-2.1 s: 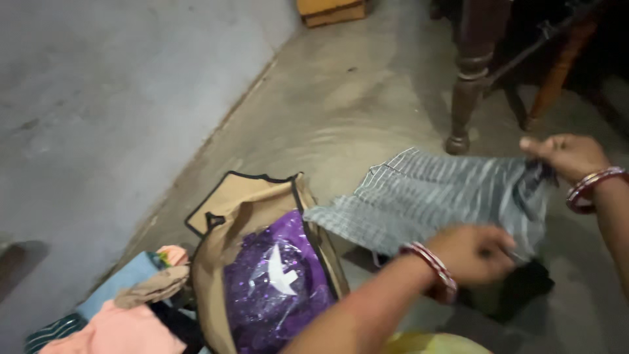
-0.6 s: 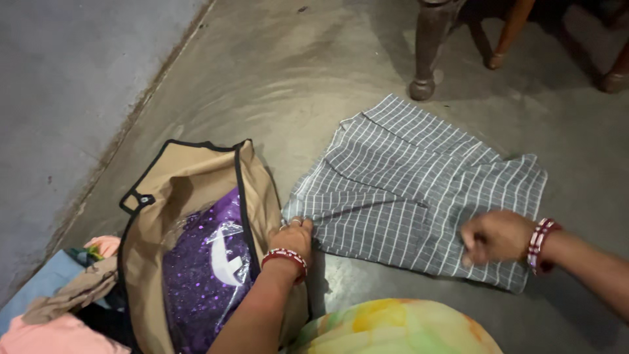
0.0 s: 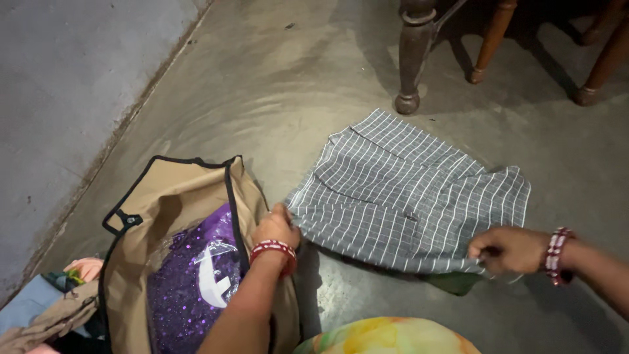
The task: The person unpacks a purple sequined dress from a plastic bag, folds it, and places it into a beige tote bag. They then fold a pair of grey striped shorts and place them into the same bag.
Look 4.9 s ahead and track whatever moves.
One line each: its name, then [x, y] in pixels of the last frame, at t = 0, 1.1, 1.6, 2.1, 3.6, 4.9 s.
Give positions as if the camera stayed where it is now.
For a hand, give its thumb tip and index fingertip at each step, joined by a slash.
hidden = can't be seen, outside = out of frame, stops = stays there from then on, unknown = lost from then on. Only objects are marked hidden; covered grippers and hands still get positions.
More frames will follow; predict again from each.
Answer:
grey striped shorts: [408, 202] [408, 187] [411, 192] [411, 192] [408, 203] [412, 204]
left hand: [294, 226]/[285, 216] [319, 210]/[330, 195] [320, 221]/[326, 215] [317, 228]/[325, 216] [314, 254]/[315, 236] [347, 210]/[349, 199]
right hand: [490, 269]/[480, 265] [474, 254]/[458, 230] [495, 252]/[477, 241] [457, 250]/[448, 225] [488, 241]/[467, 214] [411, 164]/[414, 142]

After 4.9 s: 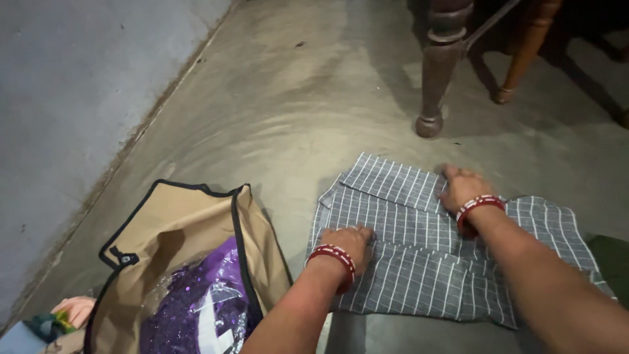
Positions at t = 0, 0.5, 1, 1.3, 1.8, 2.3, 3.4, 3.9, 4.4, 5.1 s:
grey striped shorts: [442, 244] [435, 256] [449, 259] [443, 260] [440, 258] [432, 258] [403, 249] [382, 248] [385, 247] [381, 242]
left hand: [366, 249]/[367, 235] [395, 215]/[411, 193] [352, 213]/[351, 211] [339, 248]/[339, 247] [362, 291]/[361, 256] [362, 291]/[361, 256] [348, 303]/[360, 270] [338, 299]/[345, 271] [368, 294]/[369, 266] [356, 302]/[358, 271]
right hand: [439, 194]/[442, 169] [427, 227]/[417, 219] [506, 230]/[495, 209] [546, 284]/[542, 256] [545, 254]/[583, 220] [538, 264]/[574, 233] [464, 202]/[472, 175] [387, 193]/[385, 180] [433, 233]/[463, 223] [408, 230]/[416, 212]

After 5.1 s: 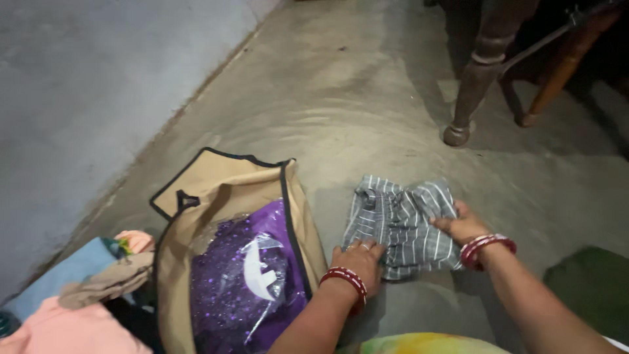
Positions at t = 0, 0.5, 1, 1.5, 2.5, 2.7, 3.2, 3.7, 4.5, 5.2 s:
grey striped shorts: [403, 226] [407, 210] [275, 254] [224, 267] [237, 263] [232, 260] [230, 254] [211, 223] [224, 206] [224, 208]
left hand: [378, 270]/[381, 246] [315, 257]/[313, 227] [221, 294]/[171, 219] [195, 293]/[180, 271] [206, 278]/[207, 266] [192, 265]/[203, 259] [208, 276]/[185, 250] [183, 284]/[172, 257] [175, 280]/[159, 252] [177, 279]/[161, 250]
right hand: [428, 220]/[436, 207] [400, 182]/[395, 154] [258, 218]/[238, 188] [214, 221]/[203, 204] [239, 239]/[215, 231] [235, 306]/[211, 272] [245, 275]/[220, 263] [240, 218]/[226, 212] [257, 199]/[245, 186] [247, 211]/[247, 199]

